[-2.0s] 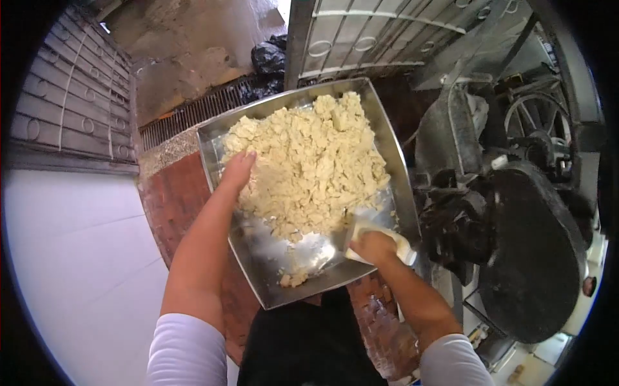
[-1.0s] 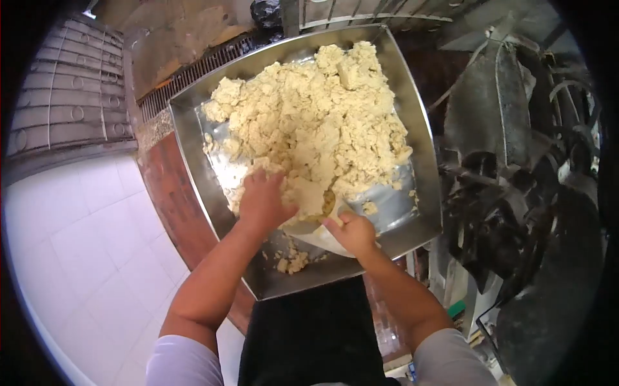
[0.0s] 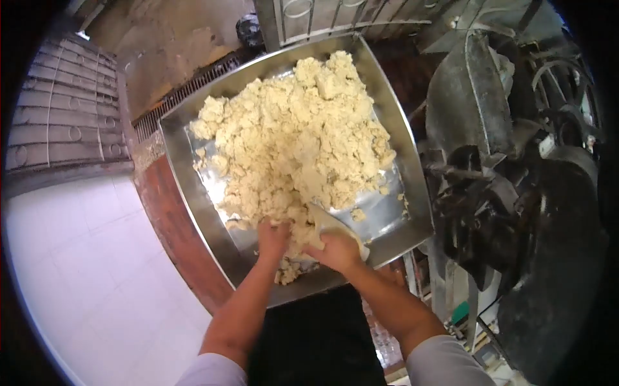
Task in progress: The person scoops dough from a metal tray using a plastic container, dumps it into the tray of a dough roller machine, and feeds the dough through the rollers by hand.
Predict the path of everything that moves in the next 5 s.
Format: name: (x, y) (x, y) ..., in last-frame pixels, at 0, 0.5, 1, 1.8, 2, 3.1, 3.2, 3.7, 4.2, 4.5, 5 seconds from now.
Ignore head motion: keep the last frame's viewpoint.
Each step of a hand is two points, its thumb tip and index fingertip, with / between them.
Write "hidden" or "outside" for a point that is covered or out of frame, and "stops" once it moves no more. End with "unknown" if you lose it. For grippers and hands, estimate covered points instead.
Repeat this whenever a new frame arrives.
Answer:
white plastic jug scoop: (331, 232) (339, 237) (353, 317) outside outside hidden hidden hidden hidden hidden hidden
heap of crumbly pale yellow dough: (295, 212) (297, 213) (311, 327) hidden hidden hidden hidden hidden hidden hidden hidden
left hand: (285, 224)/(283, 220) (311, 239)/(307, 232) (154, 243)/(186, 242) unknown
right hand: (307, 248)/(327, 245) (316, 252)/(337, 253) (342, 334)/(371, 324) outside unknown

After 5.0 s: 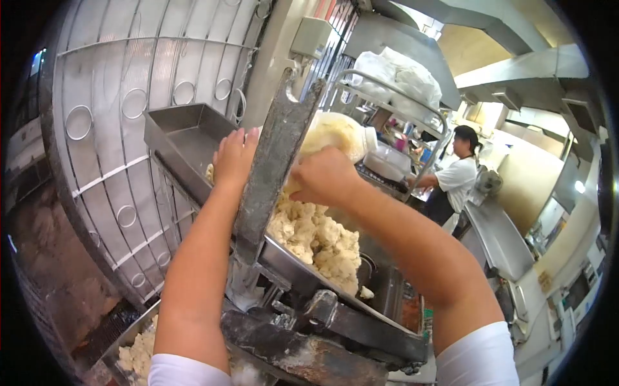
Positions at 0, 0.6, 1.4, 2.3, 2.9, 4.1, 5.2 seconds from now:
white plastic jug scoop: (331, 140) (359, 177) (400, 218) (402, 249) (459, 285) outside outside
left hand: (252, 135)/(243, 130) (288, 179)/(276, 162) (220, 289)/(244, 235) (356, 215)/(359, 214) (401, 259)/(396, 275) outside outside
right hand: (299, 200)/(310, 182) (341, 232)/(358, 213) (420, 246)/(428, 253) (455, 230)/(442, 259) (495, 296)/(481, 306) unknown

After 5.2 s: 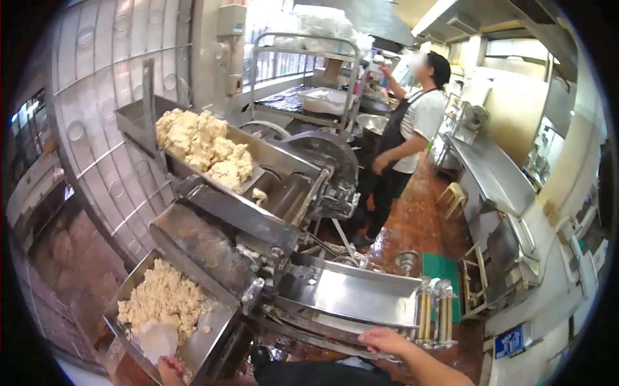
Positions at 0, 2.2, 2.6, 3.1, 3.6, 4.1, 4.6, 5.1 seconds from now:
white plastic jug scoop: (159, 343) (171, 313) hidden hidden hidden hidden hidden hidden
heap of crumbly pale yellow dough: (198, 143) (198, 143) (198, 143) (198, 143) (198, 143) (215, 148) (204, 146) (203, 144)
left hand: (162, 355)/(169, 355) (171, 316)/(173, 321) (152, 259)/(157, 263) (148, 256)/(152, 260) (144, 107)/(146, 104) (172, 114)/(174, 115) (178, 116)/(180, 117) (173, 107)/(175, 106)
right hand: (361, 340)/(362, 346) (259, 200)/(261, 192) (224, 134)/(239, 126) (256, 204)/(264, 200) (203, 125)/(212, 117) (201, 114)/(206, 118) (177, 123)/(194, 118) (209, 121)/(218, 132)

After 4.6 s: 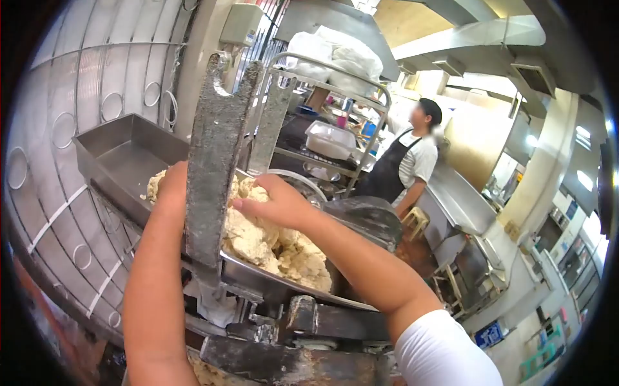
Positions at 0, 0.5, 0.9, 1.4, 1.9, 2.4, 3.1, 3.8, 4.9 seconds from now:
heap of crumbly pale yellow dough: (253, 224) (259, 224) (269, 220) (265, 231) (251, 230) (254, 230) (253, 227) (260, 228) (260, 228)
left hand: (204, 173)/(200, 170) (215, 165)/(208, 157) (208, 168)/(202, 164) (206, 155)/(206, 156) (182, 165)/(180, 171) (181, 172)/(179, 181) (179, 170)/(176, 179) (186, 175)/(181, 186) (166, 164)/(161, 175)
right hand: (240, 204)/(254, 188) (278, 195)/(276, 204) (303, 171)/(285, 187) (306, 207)/(303, 217) (325, 246)/(326, 236) (319, 297)/(323, 249) (309, 280)/(317, 247) (319, 257)/(333, 231) (350, 279)/(348, 257)

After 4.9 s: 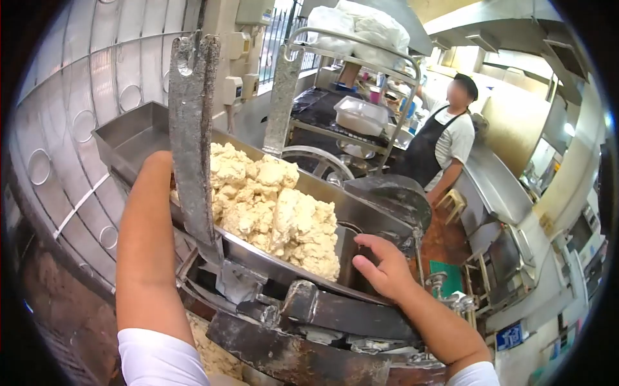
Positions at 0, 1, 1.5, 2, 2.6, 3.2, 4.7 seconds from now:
left hand: (181, 146)/(178, 156) (145, 185)/(143, 175) outside outside outside outside (429, 291)/(408, 280)
right hand: (357, 267)/(360, 242) (413, 308)/(423, 283) (435, 367)/(435, 368) (421, 376)/(420, 378) outside outside (442, 362)/(436, 365)

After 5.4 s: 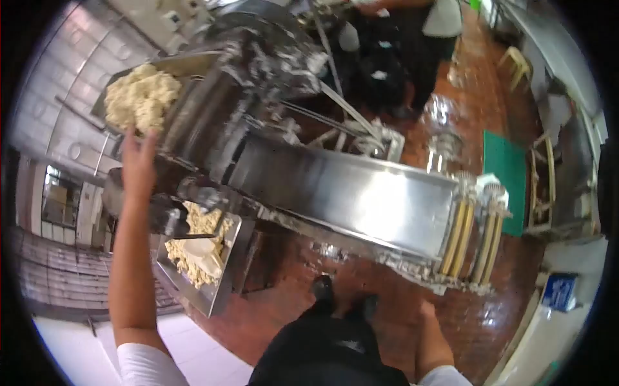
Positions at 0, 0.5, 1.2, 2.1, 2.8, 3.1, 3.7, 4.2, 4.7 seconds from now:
left hand: (153, 136)/(136, 123) (155, 149)/(124, 128) (156, 140)/(127, 129) (151, 130)/(126, 121) (154, 144)/(125, 133) (136, 144)/(123, 118) (137, 93)/(134, 93) (156, 99)/(148, 99) (153, 106)/(155, 101)
right hand: (414, 301)/(417, 301) (341, 178)/(341, 185) (247, 26)/(246, 22) (264, 39)/(271, 33) (343, 64)/(349, 62) (345, 115)/(349, 110) (320, 217)/(327, 214) (363, 273)/(359, 269) (374, 279)/(375, 281)

